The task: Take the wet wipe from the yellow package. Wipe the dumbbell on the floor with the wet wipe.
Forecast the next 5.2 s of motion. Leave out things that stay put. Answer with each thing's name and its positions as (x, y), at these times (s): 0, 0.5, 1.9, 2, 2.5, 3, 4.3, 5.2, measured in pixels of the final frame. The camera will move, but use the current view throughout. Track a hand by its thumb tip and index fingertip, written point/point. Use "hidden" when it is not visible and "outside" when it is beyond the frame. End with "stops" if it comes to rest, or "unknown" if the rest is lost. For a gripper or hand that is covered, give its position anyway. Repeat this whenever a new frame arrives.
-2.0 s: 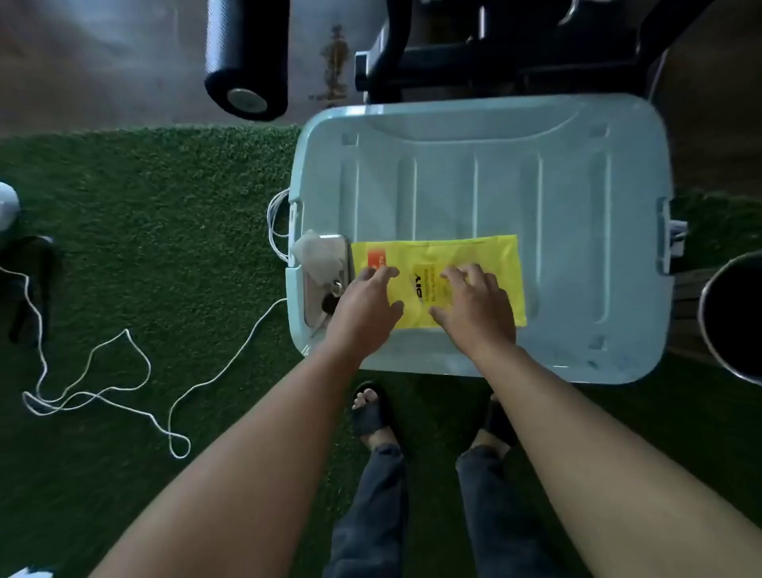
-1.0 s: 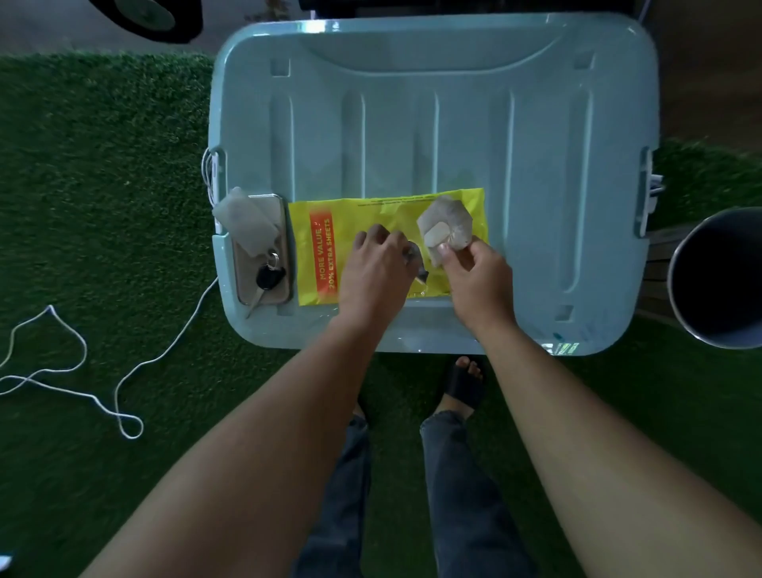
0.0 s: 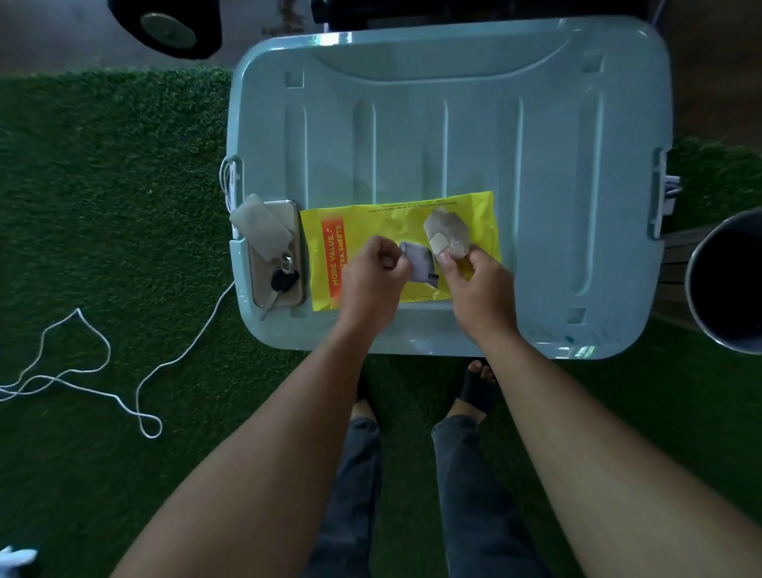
yellow wet wipe package: (401, 251) (403, 251) (405, 252) (405, 252) (400, 255) (412, 264) (412, 264) hidden
white wet wipe: (413, 259) (338, 257) (362, 261) (364, 260) (349, 252) (398, 225) hidden hidden
left hand: (403, 258)/(401, 257) (322, 253)/(321, 242) (346, 276)/(351, 266) (347, 275)/(354, 265) (343, 259)/(342, 252) (390, 242)/(394, 225) unknown
right hand: (444, 252)/(450, 257) (429, 266)/(437, 254) (391, 268)/(386, 244) (392, 269)/(387, 245) (391, 261)/(394, 251) (471, 275)/(472, 283) unknown

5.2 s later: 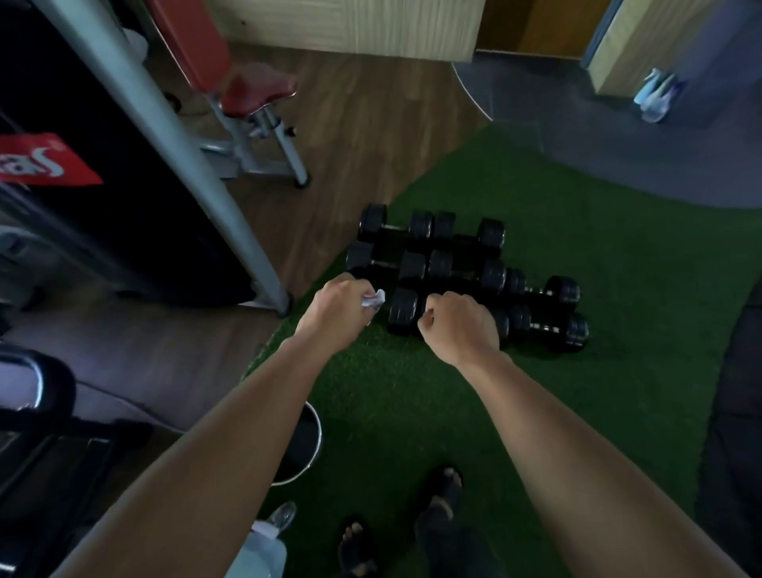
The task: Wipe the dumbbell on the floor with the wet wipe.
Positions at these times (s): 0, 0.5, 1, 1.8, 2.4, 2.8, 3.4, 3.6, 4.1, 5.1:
white wet wipe: (375, 299) (395, 245) (385, 287) (383, 301) (378, 299) (386, 304) (382, 307) (389, 308) (386, 308) (379, 309)
left hand: (378, 300)/(369, 307) (397, 248)/(394, 248) (386, 287)/(384, 293) (380, 305)/(382, 302) (376, 301)/(375, 299) (385, 304)/(383, 304) (381, 307)/(378, 305) (383, 309)/(383, 305) (382, 305)/(383, 303) (376, 306)/(378, 309)
right hand: (429, 308)/(432, 316) (428, 252)/(429, 258) (402, 294)/(403, 291) (398, 306)/(400, 298) stops

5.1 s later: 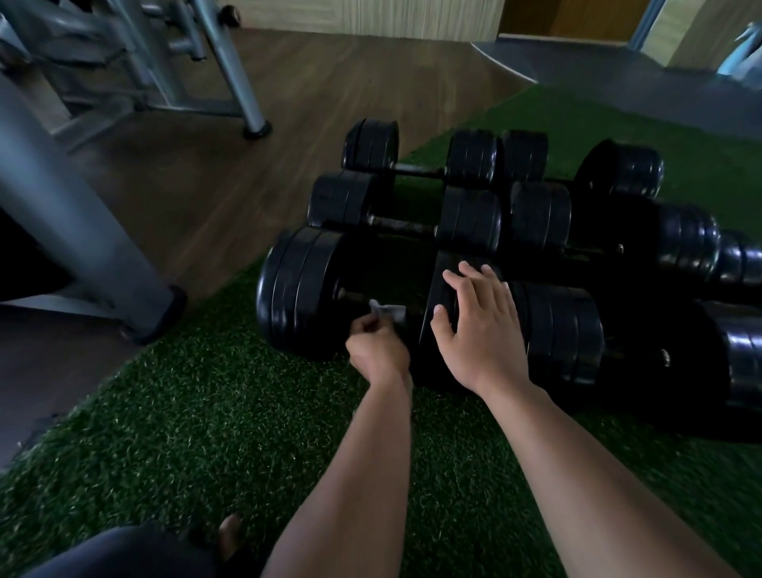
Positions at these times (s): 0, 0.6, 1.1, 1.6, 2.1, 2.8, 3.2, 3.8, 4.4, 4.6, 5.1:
white wet wipe: (388, 312) (364, 303) (375, 306) (365, 306) (385, 306) (377, 305) (392, 307) (379, 290) (385, 295) (375, 298) (367, 299)
left hand: (377, 303)/(383, 313) (362, 305)/(363, 309) (372, 307)/(371, 308) (361, 307)/(364, 310) (378, 306)/(384, 300) (376, 288)/(378, 290) (383, 298)/(391, 298) (364, 303)/(373, 293) (381, 322)/(382, 296) (376, 309)/(370, 292) (364, 300)/(363, 292)
right hand: (440, 307)/(450, 273) (433, 304)/(449, 275) (420, 309)/(447, 274) stops

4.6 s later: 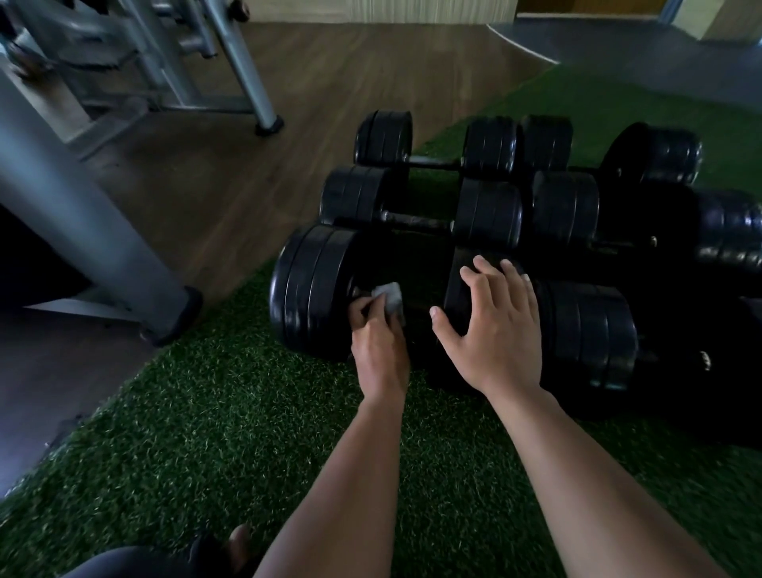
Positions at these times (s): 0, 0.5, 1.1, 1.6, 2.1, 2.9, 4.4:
white wet wipe: (389, 299) (381, 300) (382, 321) (407, 312) (430, 240) (438, 226) hidden
left hand: (391, 310)/(384, 293) (378, 302)/(377, 293) (374, 318)/(377, 315) (401, 304)/(404, 311) (429, 235)/(425, 242) (435, 216)/(428, 219) (405, 215)/(405, 215)
right hand: (439, 307)/(469, 274) (439, 307)/(469, 273) (440, 306)/(471, 273) (438, 310)/(469, 274) (446, 284)/(466, 266) (465, 191)/(480, 187) (465, 193)/(480, 186)

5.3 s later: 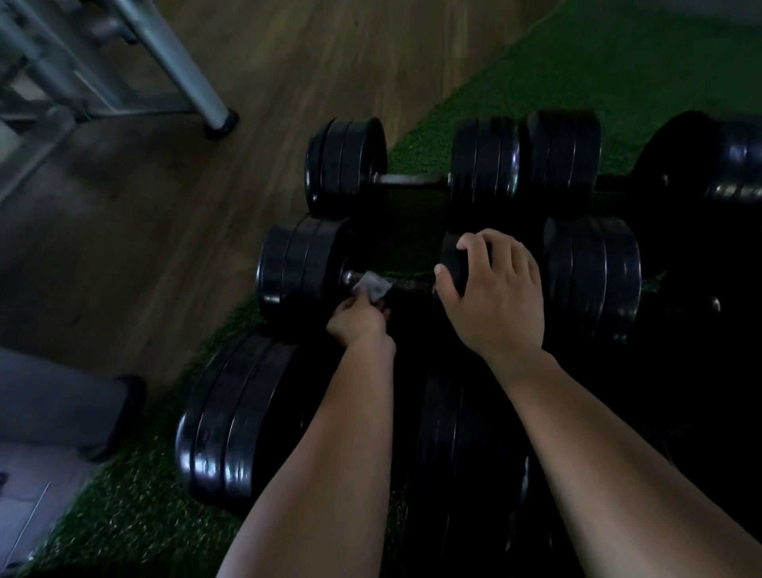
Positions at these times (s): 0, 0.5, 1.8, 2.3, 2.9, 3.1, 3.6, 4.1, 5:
white wet wipe: (373, 286) (412, 293) (386, 284) (378, 283) (362, 280) (384, 286) (382, 287) (380, 289) (402, 292)
left hand: (368, 285)/(371, 290) (411, 295)/(409, 303) (388, 267)/(386, 269) (384, 269)/(368, 272) (357, 262)/(351, 267) (388, 271)/(382, 272) (380, 269)/(375, 272) (386, 273)/(381, 273) (407, 281)/(405, 285)
right hand: (446, 268)/(469, 248) (445, 267)/(469, 246) (446, 267)/(470, 246) (433, 280)/(466, 245) stops

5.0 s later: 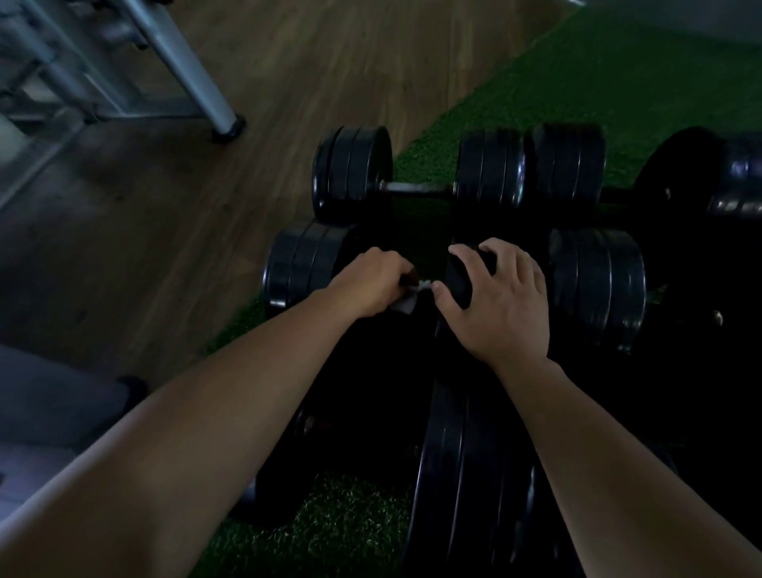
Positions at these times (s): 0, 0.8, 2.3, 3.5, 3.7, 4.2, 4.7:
white wet wipe: (407, 299) (371, 298) (421, 175) (400, 192) (399, 187) (412, 193) (432, 177)
left hand: (413, 288)/(410, 292) (364, 284)/(359, 292) (416, 171)/(418, 174) (396, 192)/(399, 198) (394, 187)/(401, 190) (408, 192)/(412, 202) (430, 174)/(430, 173)
right hand: (441, 284)/(463, 251) (441, 286)/(462, 251) (472, 165)/(488, 138) stops

